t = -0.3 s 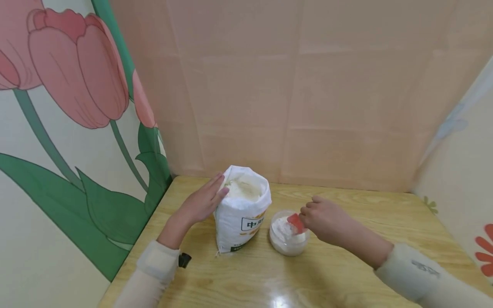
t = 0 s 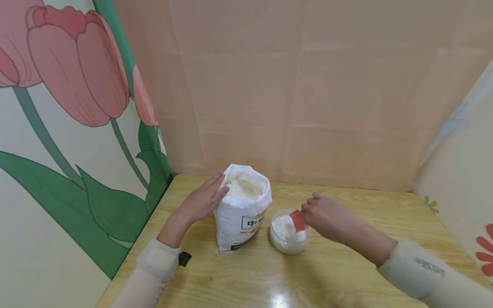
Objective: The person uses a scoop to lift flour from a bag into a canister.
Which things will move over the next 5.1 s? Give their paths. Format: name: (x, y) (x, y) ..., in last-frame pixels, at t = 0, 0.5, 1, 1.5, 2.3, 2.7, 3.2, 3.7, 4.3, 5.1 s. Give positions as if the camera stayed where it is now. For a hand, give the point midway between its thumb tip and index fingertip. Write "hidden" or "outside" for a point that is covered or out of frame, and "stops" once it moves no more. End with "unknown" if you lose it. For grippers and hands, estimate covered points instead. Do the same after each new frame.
pink plastic scoop: (299, 221) (301, 216) (301, 211) (292, 180) (251, 182) (242, 185) (230, 187) (231, 187) (247, 181) (283, 180)
right hand: (323, 217) (320, 220) (322, 217) (314, 188) (271, 184) (261, 186) (242, 190) (245, 189) (264, 184) (301, 188)

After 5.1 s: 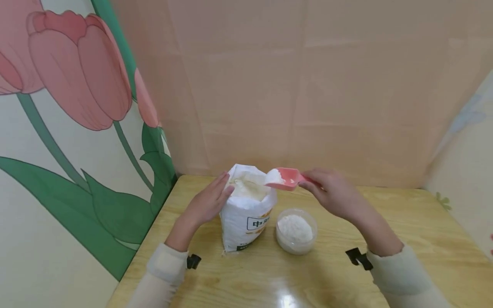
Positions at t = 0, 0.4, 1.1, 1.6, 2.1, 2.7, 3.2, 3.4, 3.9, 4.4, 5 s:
pink plastic scoop: (288, 179) (310, 193) (319, 215) (316, 217) (313, 213) (311, 202) (298, 185) (282, 182) (262, 186) (255, 196) (246, 195)
right hand: (308, 186) (330, 200) (338, 221) (341, 219) (339, 218) (333, 208) (318, 194) (303, 189) (284, 188) (272, 196) (258, 200)

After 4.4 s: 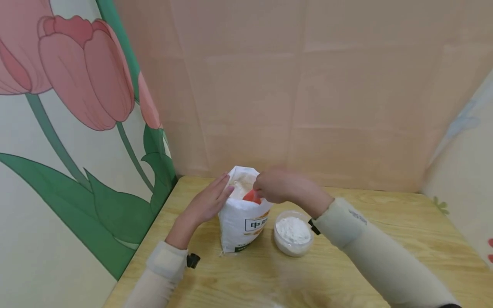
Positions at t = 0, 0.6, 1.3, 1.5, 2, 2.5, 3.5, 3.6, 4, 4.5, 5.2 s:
pink plastic scoop: (253, 197) (244, 196) (245, 191) (247, 188) (254, 180) (258, 183) (289, 182) (295, 183) (311, 199) (306, 221) (303, 215)
right hand: (270, 198) (256, 201) (262, 191) (265, 189) (273, 186) (276, 188) (308, 189) (315, 191) (330, 206) (328, 222) (323, 218)

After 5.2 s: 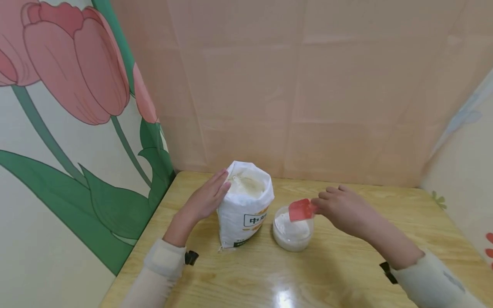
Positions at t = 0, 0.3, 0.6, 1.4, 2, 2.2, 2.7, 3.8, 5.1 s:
pink plastic scoop: (303, 210) (302, 193) (297, 187) (259, 180) (244, 186) (237, 185) (239, 185) (263, 180) (309, 208)
right hand: (324, 212) (324, 201) (320, 195) (278, 184) (261, 184) (251, 183) (252, 187) (281, 185) (326, 213)

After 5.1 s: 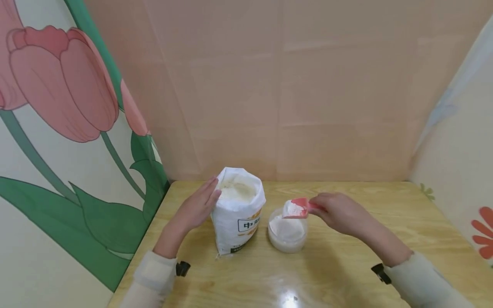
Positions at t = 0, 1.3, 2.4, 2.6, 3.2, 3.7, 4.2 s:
pink plastic scoop: (300, 208) (296, 209) (302, 209) (300, 211) (300, 211) (301, 210) (309, 204)
right hand: (317, 212) (317, 211) (321, 214) (320, 215) (321, 216) (321, 213) (330, 212)

